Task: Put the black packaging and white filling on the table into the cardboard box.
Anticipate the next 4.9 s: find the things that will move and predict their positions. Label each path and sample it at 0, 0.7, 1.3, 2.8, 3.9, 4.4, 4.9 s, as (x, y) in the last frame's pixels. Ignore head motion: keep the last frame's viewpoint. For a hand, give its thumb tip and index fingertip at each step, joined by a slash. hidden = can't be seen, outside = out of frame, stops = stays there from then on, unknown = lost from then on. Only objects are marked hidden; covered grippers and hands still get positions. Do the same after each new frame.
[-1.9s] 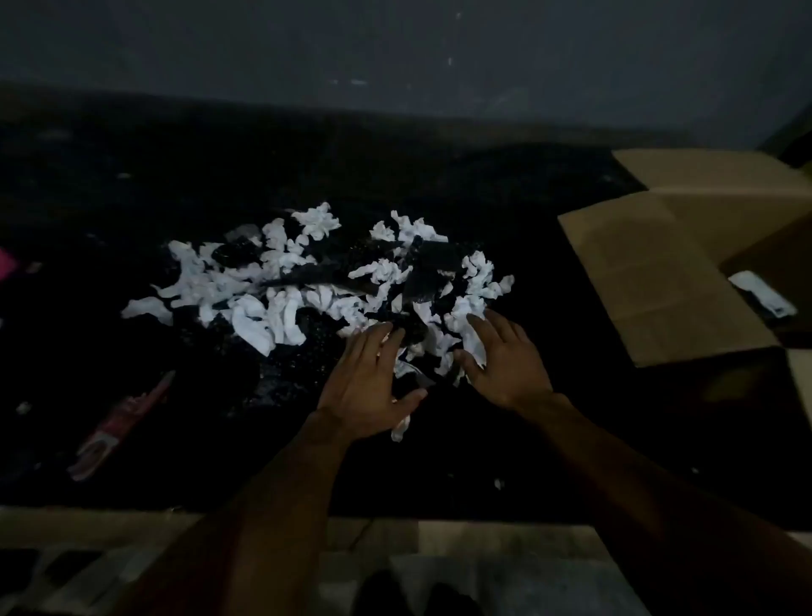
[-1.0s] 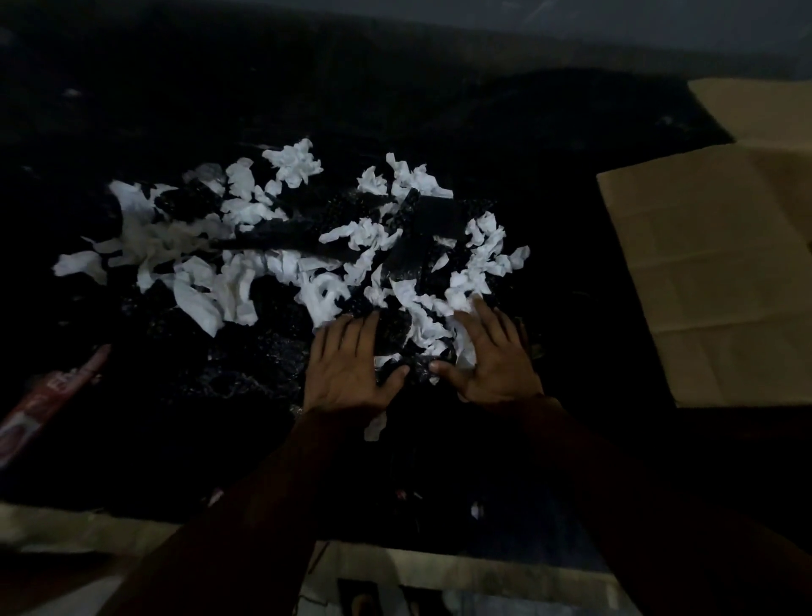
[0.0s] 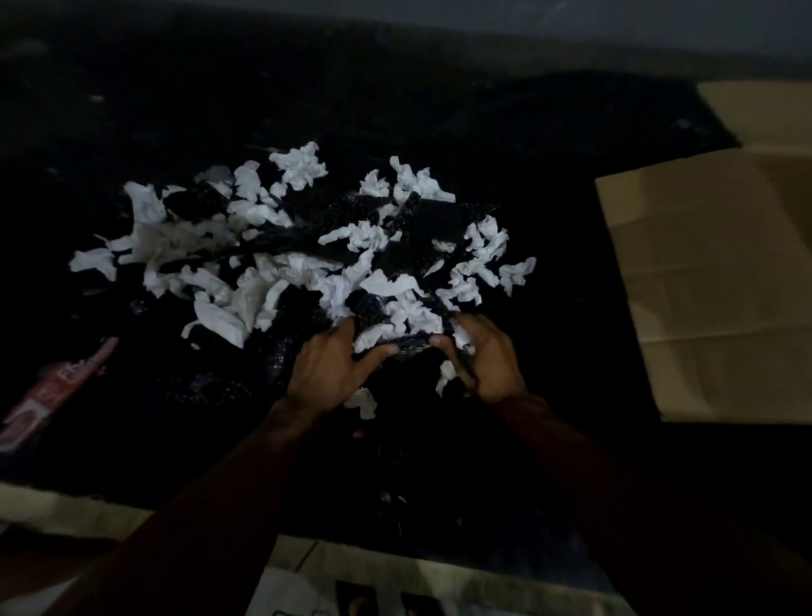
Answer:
bunch of black bubble wrap and white paper: (406, 325) (410, 194) outside outside outside outside outside
left hand: (395, 342)/(355, 324) (394, 218)/(336, 175) outside/(775, 42) outside outside outside outside
right hand: (433, 336)/(441, 319) (468, 208)/(499, 146) outside outside outside outside outside

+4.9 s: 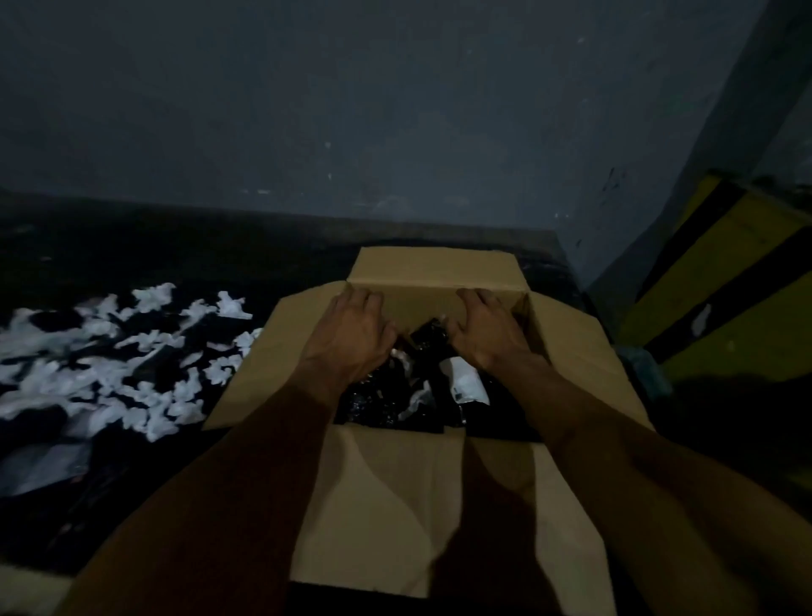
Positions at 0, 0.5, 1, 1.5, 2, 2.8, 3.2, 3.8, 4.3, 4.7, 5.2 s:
handful of white paper and black bubble wrap: hidden hidden hidden (61, 389) (61, 389) (70, 390) (75, 392) (44, 358) outside outside (159, 255)
handful of crumpled white paper: hidden hidden hidden (115, 376) (115, 376) (121, 385) (116, 385) (110, 353) (57, 281) (61, 262) (262, 264)
left hand: (393, 323)/(374, 311) (101, 372)/(90, 348) outside outside (9, 387)/(21, 377) (76, 385)/(91, 371) (85, 382)/(82, 385) (55, 350)/(51, 357) outside/(8, 259) (13, 247)/(38, 240) (213, 244)/(210, 239)
right hand: (445, 313)/(462, 287) (202, 344)/(234, 305) outside/(22, 401) (31, 371)/(62, 346) (64, 388)/(87, 375) (108, 389)/(122, 374) (92, 389)/(114, 377) (89, 344)/(109, 352) (37, 269)/(70, 257) (50, 249)/(84, 226) (251, 236)/(297, 213)

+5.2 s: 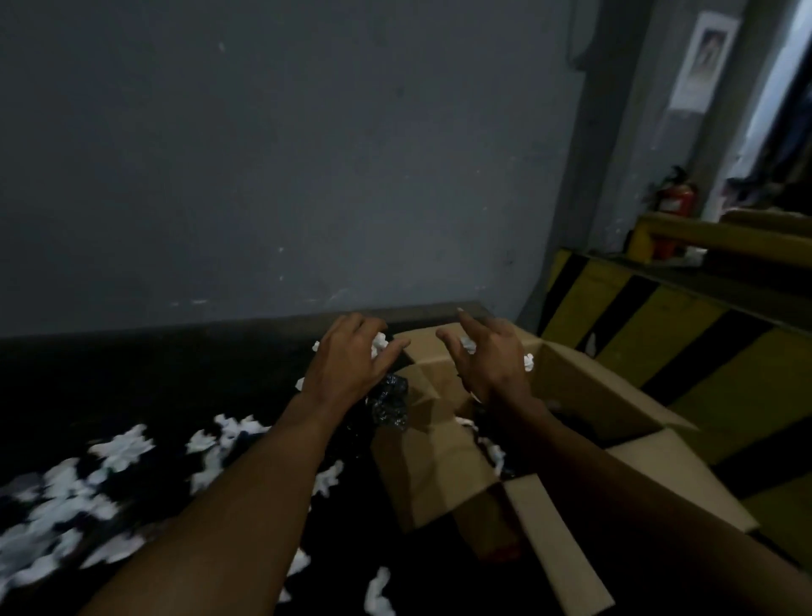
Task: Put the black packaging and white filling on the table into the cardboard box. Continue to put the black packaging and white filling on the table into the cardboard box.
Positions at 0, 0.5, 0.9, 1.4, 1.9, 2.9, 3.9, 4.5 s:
handful of white paper and black bubble wrap: (381, 361) (527, 350) (501, 378) (504, 395) (515, 448) hidden hidden hidden
handful of crumpled white paper: (476, 348) (588, 356) (552, 376) (549, 390) (554, 416) hidden hidden hidden
left hand: (400, 343)/(379, 341) (533, 336)/(513, 335) (506, 370)/(490, 374) (510, 386)/(489, 382) (510, 366)/(483, 363) outside (146, 574)/(135, 562) outside
right hand: (444, 329)/(461, 306) (560, 347)/(568, 335) (529, 370)/(533, 367) (526, 386)/(527, 370) (542, 364)/(534, 343) outside/(200, 580) (218, 542)/(232, 525) outside/(265, 599)

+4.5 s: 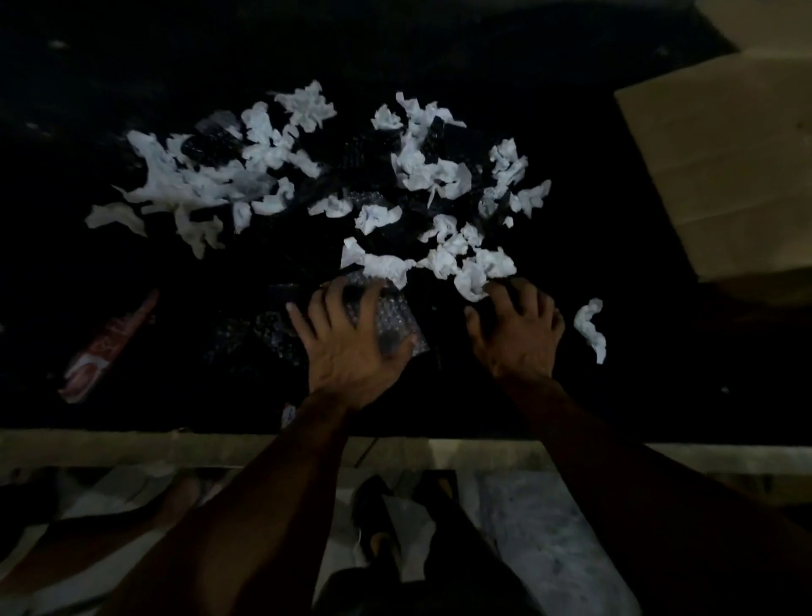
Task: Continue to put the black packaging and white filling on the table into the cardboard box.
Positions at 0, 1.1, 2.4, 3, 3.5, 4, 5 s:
piece of greyish bubble wrap: (386, 318) (412, 309) (384, 285) (381, 287) (403, 189) (742, 8) outside
handful of crumpled white paper: (469, 264) (469, 264) (445, 267) (459, 287) (506, 200) outside outside
left hand: (410, 338)/(372, 289) (410, 311)/(392, 325) (406, 276)/(381, 270) (381, 276)/(384, 267) (431, 193)/(404, 150) (797, 15)/outside outside
right hand: (469, 314)/(489, 291) (514, 307)/(550, 276) (444, 275)/(458, 263) (451, 278)/(444, 283) (473, 208)/(505, 167) outside outside

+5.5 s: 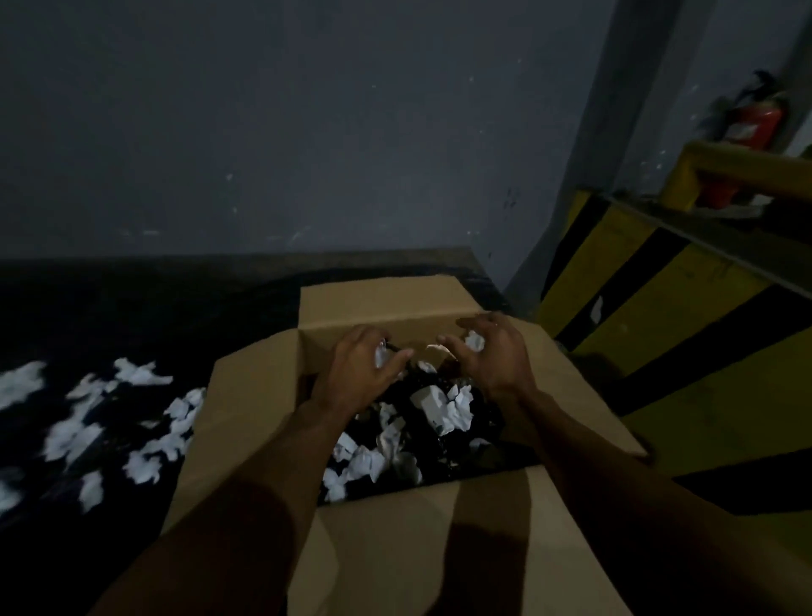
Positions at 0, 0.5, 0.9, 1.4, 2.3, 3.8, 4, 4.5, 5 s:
piece of greyish bubble wrap: (382, 354) (378, 381) (391, 434) hidden hidden hidden hidden hidden hidden
handful of crumpled white paper: (473, 342) (459, 368) (474, 421) hidden hidden hidden hidden hidden hidden
handful of black bubble wrap and paper scraps: hidden hidden hidden hidden hidden (98, 457) (94, 464) (91, 485) (95, 464)
left hand: (411, 348)/(388, 347) (400, 375)/(375, 361) (403, 360)/(376, 344) (311, 368)/(283, 350) outside (41, 474)/(42, 446) (37, 477)/(9, 456) (15, 509)/(3, 491) (20, 462)/(11, 475)
right hand: (442, 337)/(458, 325) (438, 365)/(447, 354) (454, 359)/(448, 323) (368, 356)/(368, 319) outside (49, 483)/(96, 440) (54, 480)/(102, 454) (76, 494)/(105, 474) (85, 457)/(100, 452)

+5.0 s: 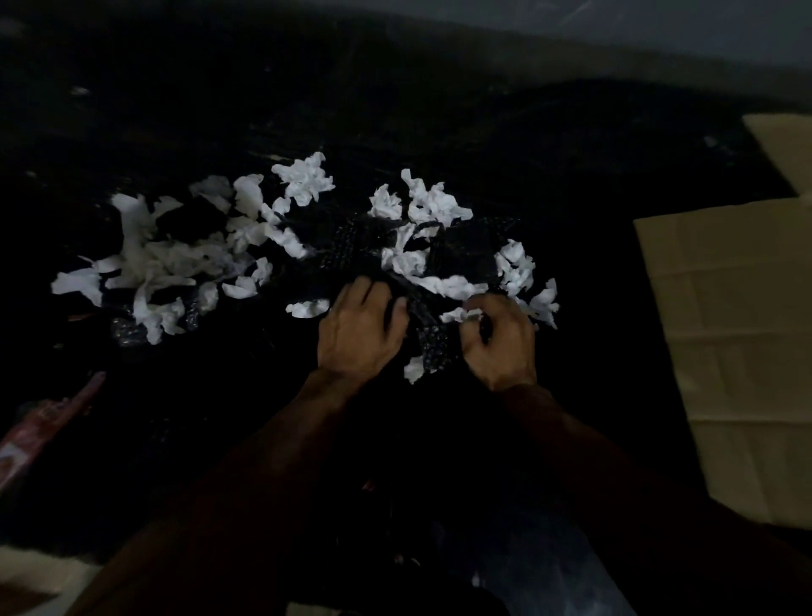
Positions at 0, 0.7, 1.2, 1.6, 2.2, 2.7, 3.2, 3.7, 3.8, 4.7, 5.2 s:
handful of black wrap and white paper: (368, 320) (396, 330) (408, 336) (389, 346) (387, 336) (395, 247) (407, 153) (807, 286) outside outside outside
handful of black bubble wrap and paper scraps: (476, 324) (507, 320) (513, 321) (502, 343) (514, 338) (524, 252) (711, 84) outside outside outside outside
left hand: (396, 300)/(380, 309) (427, 326)/(414, 311) (433, 336)/(417, 342) (398, 350)/(405, 326) (384, 337)/(399, 320) (443, 224)/(418, 212) (506, 143)/(457, 73) outside outside outside outside
right hand: (470, 315)/(465, 306) (493, 313)/(510, 315) (500, 319)/(506, 317) (493, 330)/(497, 327) (501, 342)/(509, 327) (487, 250)/(527, 204) (619, 158)/(665, 106) outside outside outside outside

